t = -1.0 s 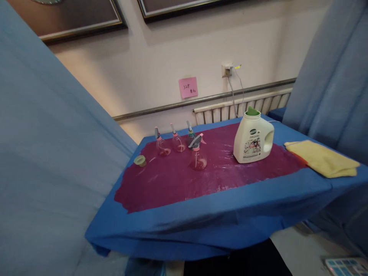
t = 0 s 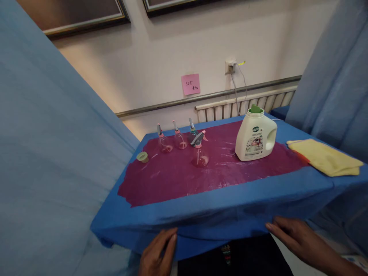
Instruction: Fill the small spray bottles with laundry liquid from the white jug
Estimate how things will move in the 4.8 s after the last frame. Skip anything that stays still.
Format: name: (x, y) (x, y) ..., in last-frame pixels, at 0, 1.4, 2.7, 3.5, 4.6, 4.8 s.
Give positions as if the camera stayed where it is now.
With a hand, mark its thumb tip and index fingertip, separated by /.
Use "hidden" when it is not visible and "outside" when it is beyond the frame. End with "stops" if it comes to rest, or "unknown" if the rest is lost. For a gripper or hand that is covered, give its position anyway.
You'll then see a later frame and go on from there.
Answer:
left hand: (177, 239)/(180, 235) (201, 156)/(195, 143) (194, 149)/(196, 166) (209, 156)/(196, 142) (208, 158)/(200, 146) (208, 158)/(201, 146)
right hand: (267, 224)/(284, 241) (207, 151)/(206, 151) (212, 143)/(217, 159) (208, 148)/(217, 156) (199, 147)/(206, 134) (201, 147)/(205, 134)

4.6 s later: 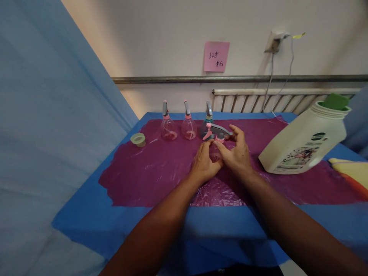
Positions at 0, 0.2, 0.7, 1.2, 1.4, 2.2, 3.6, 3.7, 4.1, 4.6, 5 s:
grey and pink spray head with tube: (216, 132) (220, 138) (224, 138) (228, 135) (229, 134) hidden (139, 171) stops
white laundry liquid jug: (305, 139) (305, 139) (305, 139) (305, 139) (305, 139) (305, 139) (305, 139) (305, 139) (305, 139) (300, 144) (297, 147)
left hand: (222, 158)/(215, 140) (223, 158)/(216, 141) (223, 159)/(216, 141) (223, 159)/(215, 141) (223, 160)/(216, 141) (227, 165)/(219, 144) (224, 160)/(215, 139) (224, 160)/(215, 139) (223, 159)/(214, 138) (220, 159)/(210, 138) (220, 159)/(211, 139)
right hand: (217, 142)/(229, 126) (219, 143)/(228, 126) (215, 144)/(228, 125) (219, 142)/(229, 127) (220, 139)/(226, 134) unknown

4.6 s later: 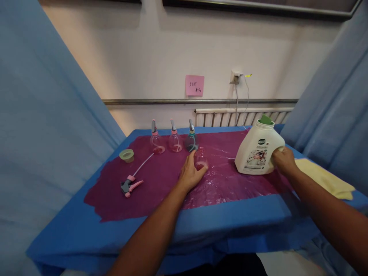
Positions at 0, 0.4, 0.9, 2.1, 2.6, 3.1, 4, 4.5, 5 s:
white laundry liquid jug: (254, 151) (254, 151) (248, 155) (246, 153) (247, 151) (248, 150) (248, 149) stops

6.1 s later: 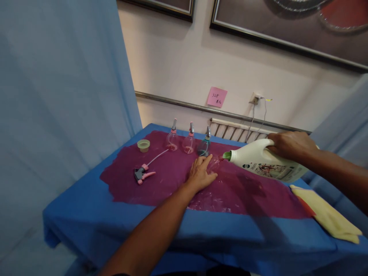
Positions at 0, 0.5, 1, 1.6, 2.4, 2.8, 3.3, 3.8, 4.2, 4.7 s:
grey and pink spray head with tube: (141, 174) (141, 174) (141, 174) (141, 174) (141, 174) (141, 174) (141, 174) (142, 175) (135, 177) (200, 133)
right hand: (268, 145)/(273, 147) (268, 145)/(273, 146) (268, 146)/(273, 146) (268, 145)/(273, 145) (271, 152)/(270, 154) (275, 159)/(274, 162) (289, 174)/(291, 172) (156, 174)/(150, 172) (134, 181)/(141, 172) (207, 127)/(209, 111)

